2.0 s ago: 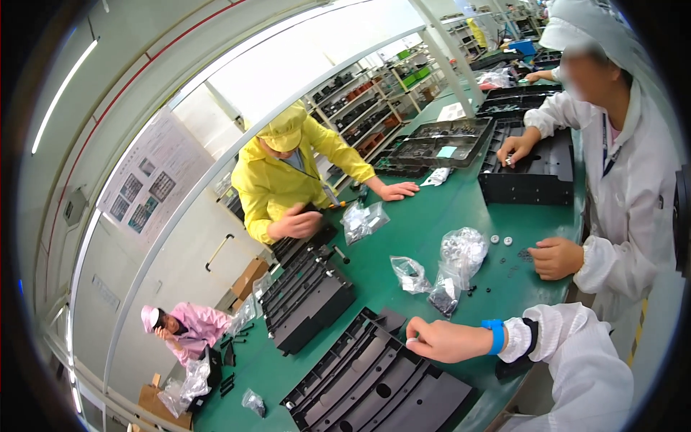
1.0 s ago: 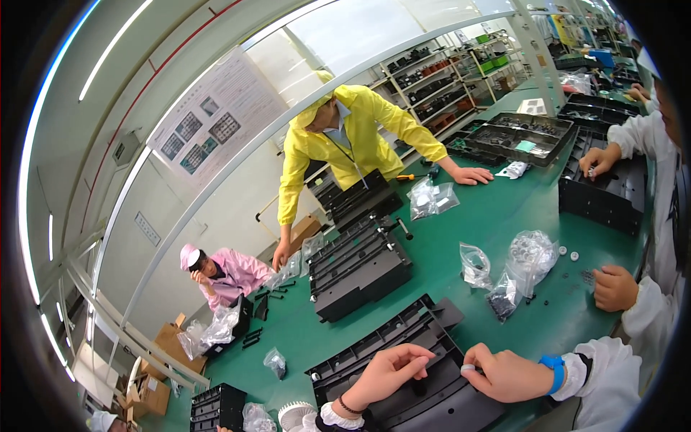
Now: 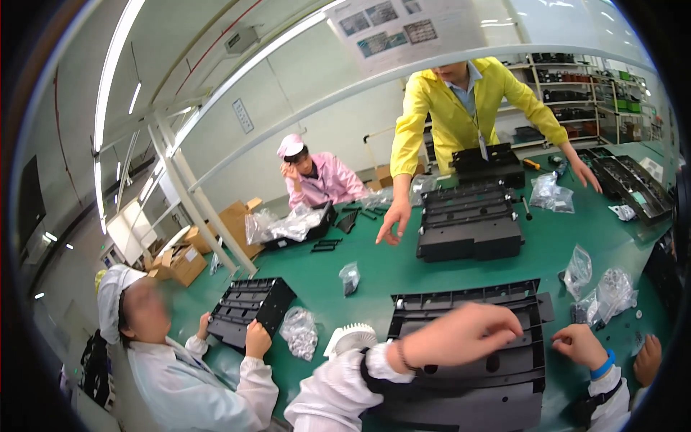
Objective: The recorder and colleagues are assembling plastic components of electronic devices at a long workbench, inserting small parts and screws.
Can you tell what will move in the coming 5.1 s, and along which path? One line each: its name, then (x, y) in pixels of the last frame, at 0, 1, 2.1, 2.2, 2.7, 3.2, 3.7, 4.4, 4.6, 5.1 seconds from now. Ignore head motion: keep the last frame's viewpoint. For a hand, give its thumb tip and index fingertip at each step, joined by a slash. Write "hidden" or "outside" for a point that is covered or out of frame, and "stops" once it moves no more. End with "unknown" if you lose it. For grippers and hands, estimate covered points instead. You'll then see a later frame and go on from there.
small white handheld fan: (352, 342) (369, 341) (357, 343) (355, 336) stops
left hand: (507, 336)/(513, 329) (351, 362)/(344, 351) (374, 371)/(382, 351) (416, 383)/(428, 372) (514, 383)/(519, 379) (508, 403)/(515, 397) outside (268, 333)/(263, 340) (273, 332)/(263, 340) (274, 330)/(261, 340)
right hand: (558, 347)/(557, 340) (566, 328)/(569, 318) (569, 328)/(575, 316) (602, 305)/(605, 299) (624, 308)/(624, 303) (626, 345)/(629, 340) (625, 346)/(629, 338) (580, 344)/(579, 334) (580, 341)/(580, 332) (585, 339)/(587, 331)

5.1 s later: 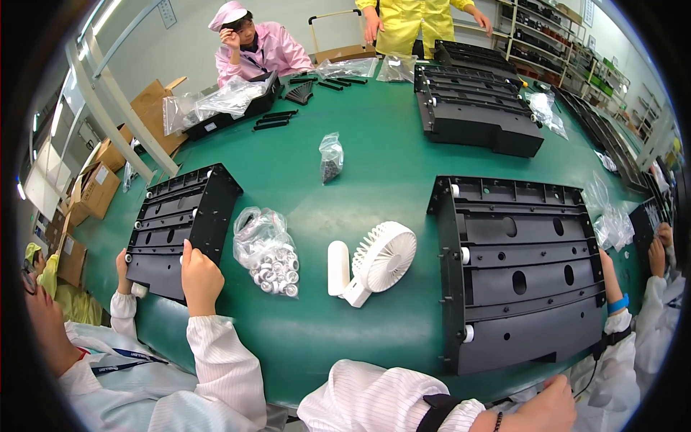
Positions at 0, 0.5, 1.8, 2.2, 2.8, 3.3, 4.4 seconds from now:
left hand: (218, 252)/(202, 273) (575, 402)/(586, 386) (559, 197)/(545, 196) (560, 196)/(550, 203) (566, 197)/(562, 209) (560, 200)/(548, 204) (565, 201)/(556, 207)
right hand: (591, 263)/(591, 256) (603, 263)/(607, 250) (577, 205)/(573, 199) (578, 202)/(573, 198) (573, 207)/(565, 203) (620, 273)/(620, 273) (612, 280)/(614, 277)

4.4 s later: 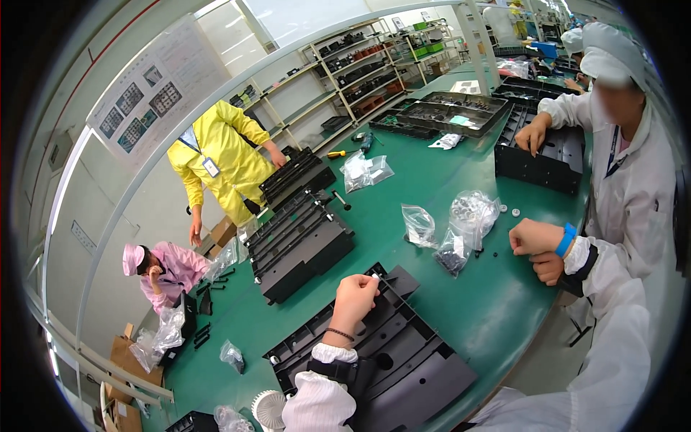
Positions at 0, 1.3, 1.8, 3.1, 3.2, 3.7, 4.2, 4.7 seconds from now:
right hand: (512, 255)/(513, 248) (389, 270)/(388, 270) (431, 244)/(429, 239) (393, 269)/(389, 266) (388, 273)/(386, 269) (384, 271)/(381, 268) (391, 268)/(382, 265) (385, 275)/(380, 271)

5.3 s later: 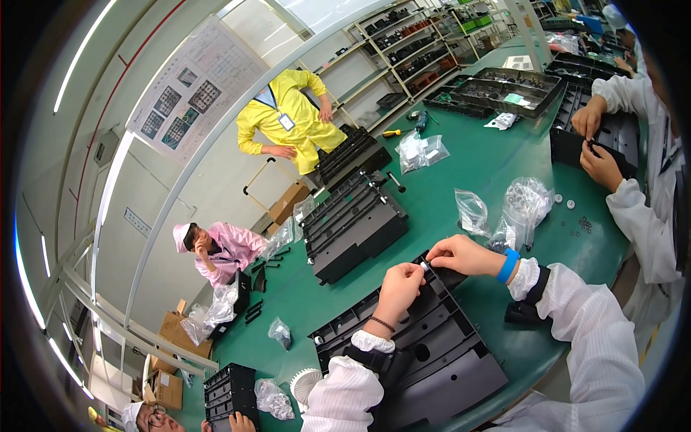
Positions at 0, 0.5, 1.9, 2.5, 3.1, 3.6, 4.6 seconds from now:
right hand: (435, 264)/(430, 260) (434, 264)/(430, 259) (430, 262)/(432, 263) (425, 256)/(434, 261) (438, 265)/(433, 261) (440, 259)/(434, 261) (570, 206)/(573, 195)

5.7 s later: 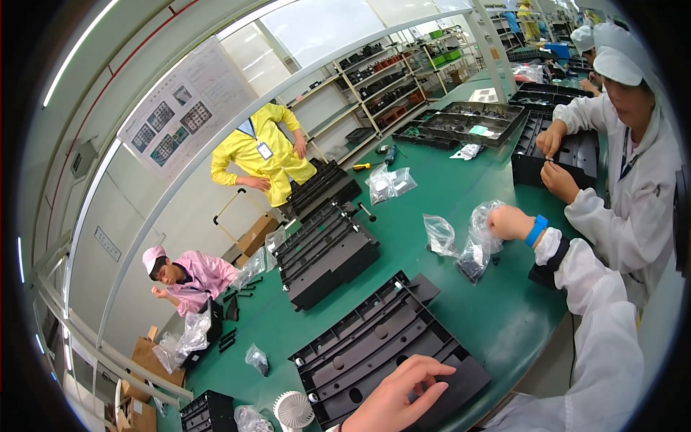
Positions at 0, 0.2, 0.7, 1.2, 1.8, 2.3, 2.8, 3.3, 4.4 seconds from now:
small white plastic roller: hidden hidden hidden hidden hidden (410, 303) (422, 318) (428, 320) (422, 321)
left hand: (445, 388)/(451, 374) (447, 383)/(452, 371) (409, 357)/(415, 349) (381, 335)/(385, 326) (459, 372)/(463, 347) (409, 306)/(414, 290) (430, 323)/(420, 314) (430, 324)/(425, 314) (418, 323)/(413, 305)
right hand: (491, 225)/(490, 226) (495, 227)/(498, 223) (494, 232)/(495, 227) (492, 227)/(492, 222) (505, 245)/(504, 237) (425, 309)/(423, 304) (458, 311)/(457, 303) (438, 319)/(429, 316) (437, 324)/(433, 314)

